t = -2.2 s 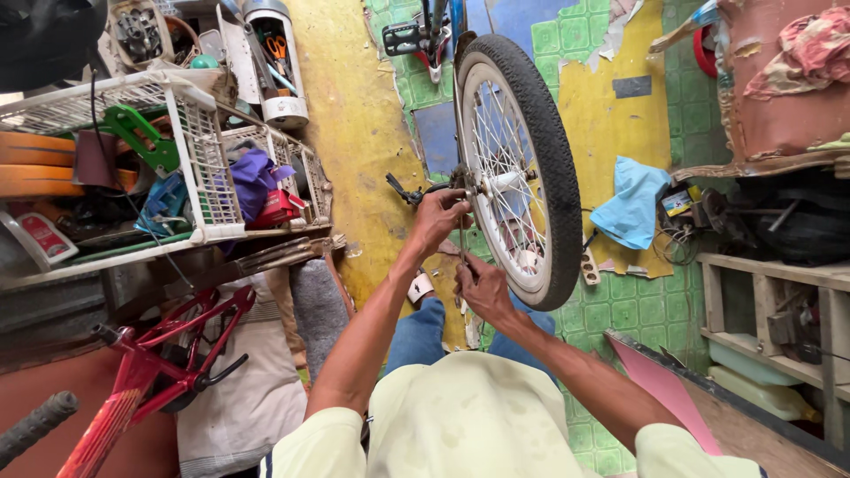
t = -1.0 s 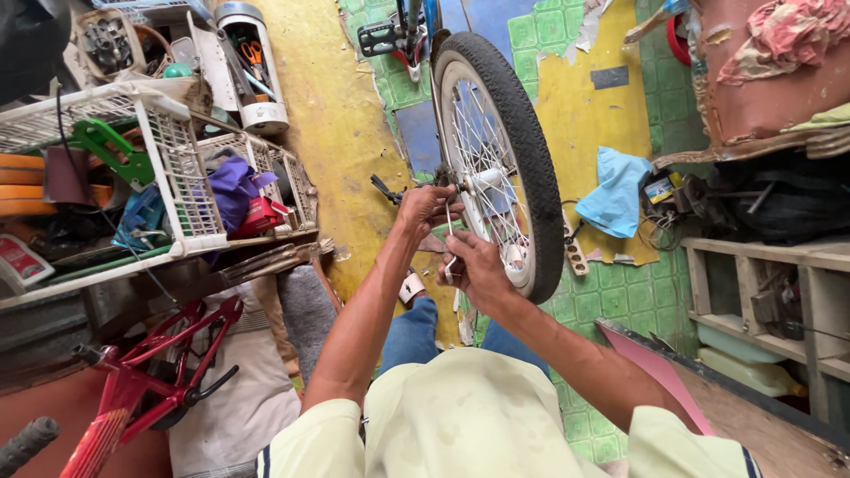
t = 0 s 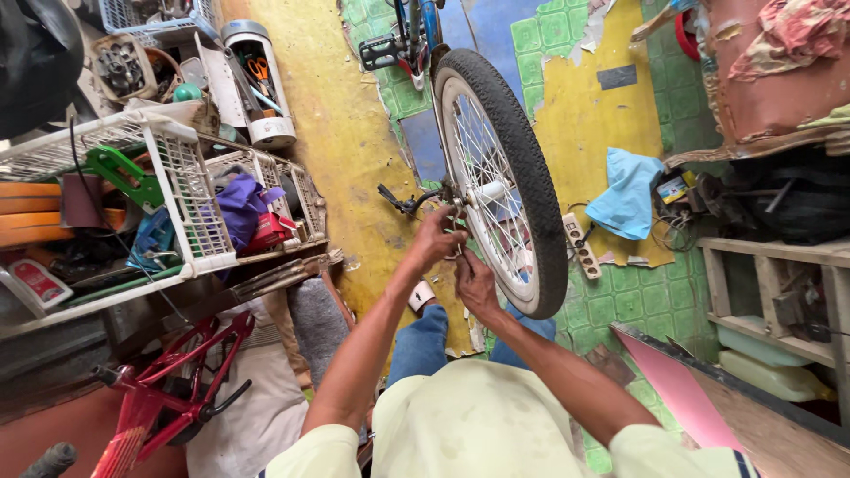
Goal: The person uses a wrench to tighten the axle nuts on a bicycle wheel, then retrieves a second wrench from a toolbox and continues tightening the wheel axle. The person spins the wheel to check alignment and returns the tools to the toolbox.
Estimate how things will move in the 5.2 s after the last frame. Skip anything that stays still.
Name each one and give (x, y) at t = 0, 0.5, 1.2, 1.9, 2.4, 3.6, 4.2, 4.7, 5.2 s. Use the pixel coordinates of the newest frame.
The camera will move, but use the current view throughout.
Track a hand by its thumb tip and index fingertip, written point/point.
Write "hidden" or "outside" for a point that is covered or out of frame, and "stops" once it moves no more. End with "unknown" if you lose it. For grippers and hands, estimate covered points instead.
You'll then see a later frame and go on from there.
blue bicycle with black-tyred wheel: (495, 181) (493, 184) (489, 183) (473, 182) stops
silver offset ring wrench: (460, 246) (452, 241) (451, 245) (544, 288) (530, 301) (536, 295) (535, 295) (529, 299) (572, 302)
left hand: (470, 230)/(469, 209) (457, 217)/(454, 204) (450, 210)/(451, 210) (448, 189)/(443, 179) (439, 199)/(433, 184) (438, 188)/(448, 190) (439, 185)/(447, 193) (445, 182)/(448, 183) (433, 181)/(440, 178)
right hand: (457, 249)/(453, 241) (448, 243)/(441, 227) (458, 268)/(453, 258) (537, 302)/(534, 282) (521, 312)/(516, 291) (522, 308)/(518, 297) (522, 311)/(518, 298) (521, 315)/(517, 301) (560, 314)/(554, 295)

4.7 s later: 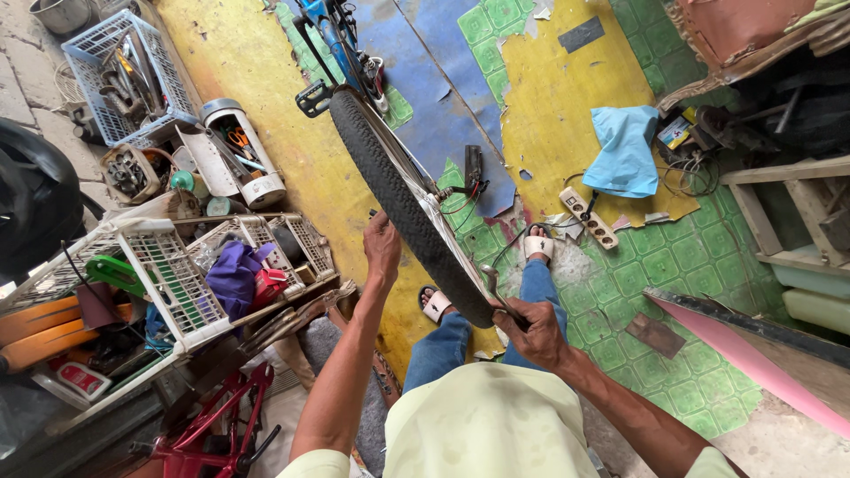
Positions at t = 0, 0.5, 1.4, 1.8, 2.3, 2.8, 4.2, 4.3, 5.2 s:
blue bicycle with black-tyred wheel: (413, 206) (417, 200) (432, 186) stops
silver offset ring wrench: (499, 300) (532, 297) (414, 259) (411, 257) (413, 257) (416, 252) (417, 249) (418, 248) (411, 214)
left hand: (396, 205)/(402, 205) (381, 209)/(392, 202) (400, 219)/(403, 207) (404, 215)/(410, 209) (407, 222)/(408, 214) (414, 227)/(406, 212) (415, 225)/(414, 214) (415, 226)/(411, 210) (396, 199)/(405, 194)
right hand: (494, 318)/(488, 304) (523, 311)/(512, 293) (409, 254)/(412, 270) (412, 252)/(413, 254) (414, 256)/(414, 263) (408, 242)/(407, 233) (414, 250)/(413, 246) (414, 251)/(415, 247) (461, 264)/(482, 214)

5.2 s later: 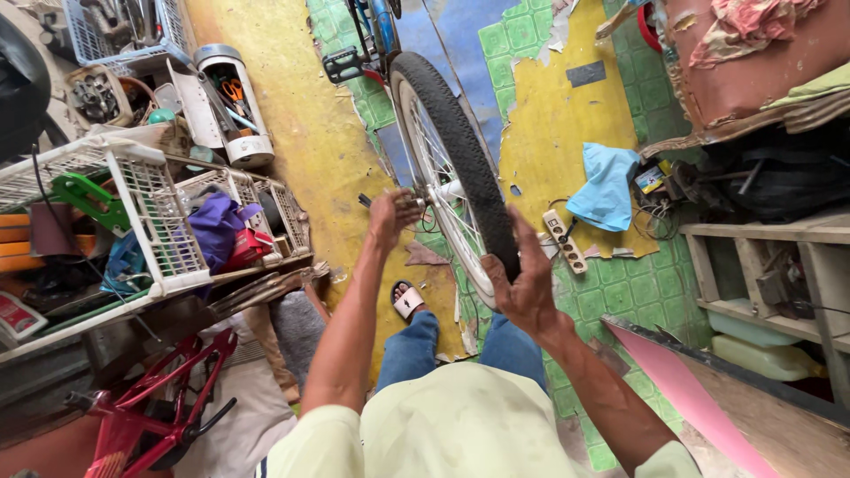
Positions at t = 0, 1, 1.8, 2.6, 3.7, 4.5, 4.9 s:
blue bicycle with black-tyred wheel: (454, 179) (450, 178) (440, 171) (423, 184) (451, 187) (455, 187) (438, 192)
silver offset ring wrench: (417, 203) (414, 237) (405, 246) (399, 289) (413, 229) (417, 221) (397, 230)
left hand: (407, 185)/(414, 182) (398, 228)/(417, 230) (425, 197)/(423, 214) (405, 212)/(406, 234) (410, 208)/(423, 219) (420, 208)/(427, 217) (415, 215)/(406, 213)
right hand: (484, 254)/(514, 209) (481, 261)/(497, 228) (458, 269)/(464, 250) (441, 280)/(453, 235) (472, 294)/(478, 277) (477, 300)/(481, 274) (467, 312)/(472, 276)

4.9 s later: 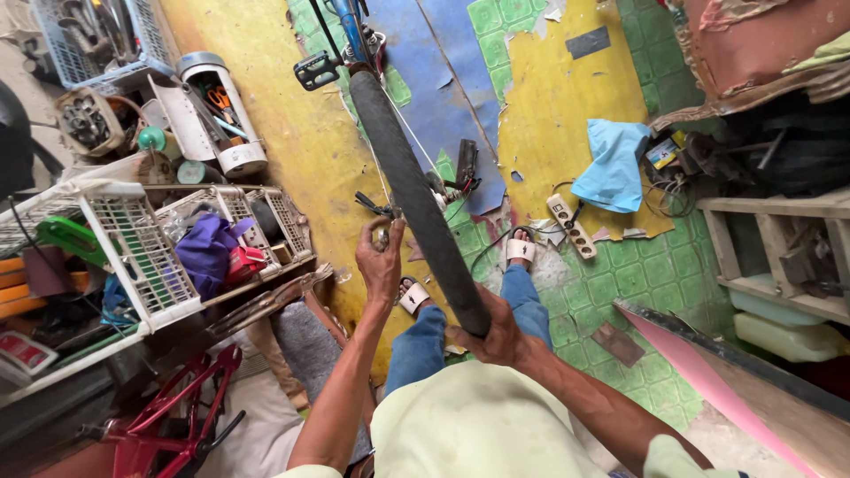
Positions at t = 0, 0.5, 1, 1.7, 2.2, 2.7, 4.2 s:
blue bicycle with black-tyred wheel: (417, 202) (398, 200) (399, 197) (382, 178) stops
silver offset ring wrench: (381, 242) (374, 238) (377, 242) (356, 330) (388, 375) (439, 456) outside
left hand: (398, 225)/(390, 222) (384, 221)/(383, 225) (385, 220)/(384, 223) (334, 278)/(358, 282) (325, 385)/(353, 358) (418, 464)/(423, 439) outside
right hand: (450, 329)/(453, 292) (428, 316)/(433, 270) (425, 311)/(429, 272) (484, 251)/(466, 230) (436, 344)/(420, 340) (456, 429)/(441, 428) (458, 322)/(445, 323)

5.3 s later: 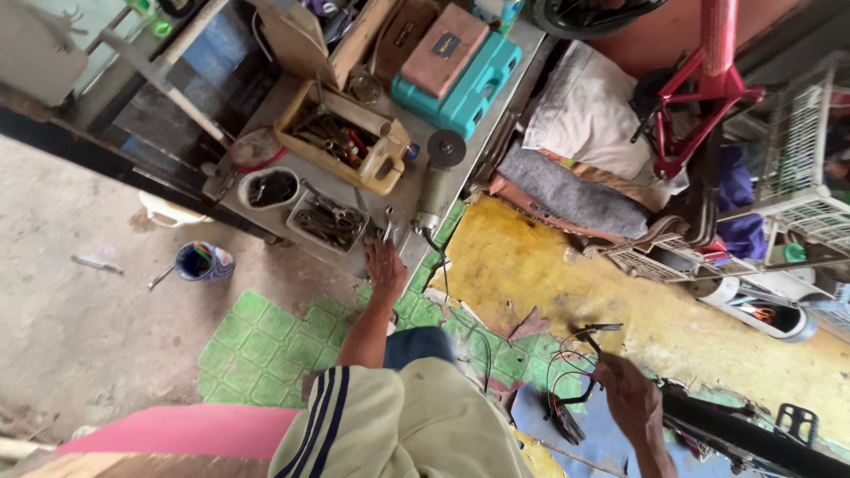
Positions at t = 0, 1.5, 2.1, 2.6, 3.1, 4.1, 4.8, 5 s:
silver offset ring wrench: (389, 231) (416, 266) (409, 264) (432, 262) (433, 257) (406, 255) (390, 239) (390, 239)
silver open-ended wrench: hidden hidden hidden (336, 146) (354, 174) (402, 267) (398, 257) (388, 251)
left hand: (398, 256)/(391, 235) (350, 165)/(347, 147) (338, 152)/(339, 143) (325, 118)/(326, 124) (341, 142)/(343, 155) (409, 234)/(409, 242) (397, 223)/(400, 232) (376, 215)/(382, 220)
right hand: (604, 369)/(607, 356) (413, 291)/(421, 286) (414, 286)/(418, 284) (454, 293)/(441, 293) (457, 287)/(444, 290) (413, 285)/(413, 286) (401, 276)/(402, 278) (402, 274)/(402, 278)

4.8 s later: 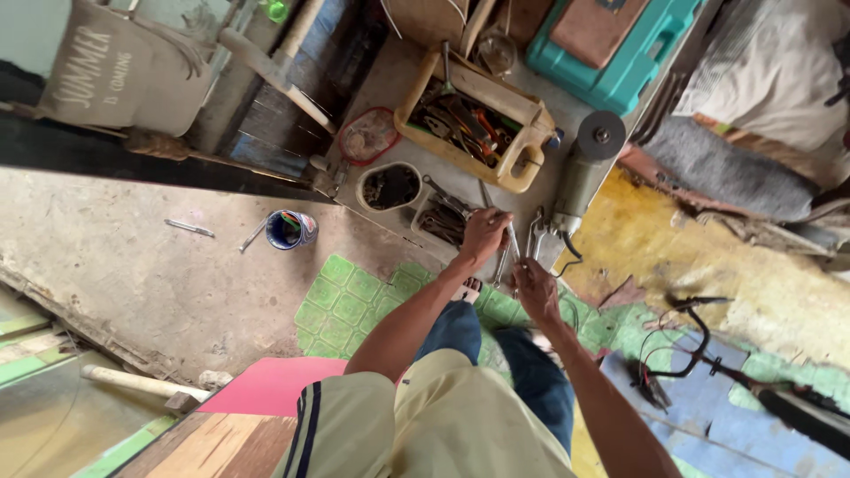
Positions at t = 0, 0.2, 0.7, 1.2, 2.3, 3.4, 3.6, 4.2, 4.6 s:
silver open-ended wrench: (513, 243) (503, 237) (477, 159) (467, 143) hidden hidden hidden hidden hidden
left hand: (516, 208)/(517, 217) (492, 199)/(498, 203) (456, 141)/(456, 137) (461, 140)/(455, 127) (467, 115)/(469, 109) (476, 147)/(485, 122) (463, 166)/(494, 137) (477, 154)/(495, 147) (465, 153)/(481, 152)
right hand: (515, 263)/(513, 263) (517, 261)/(513, 264) (502, 184)/(500, 181) (492, 154)/(501, 132) (520, 145)/(549, 115) (528, 143)/(550, 113) (535, 149)/(556, 119) (515, 164)/(513, 146) (483, 160)/(490, 159)

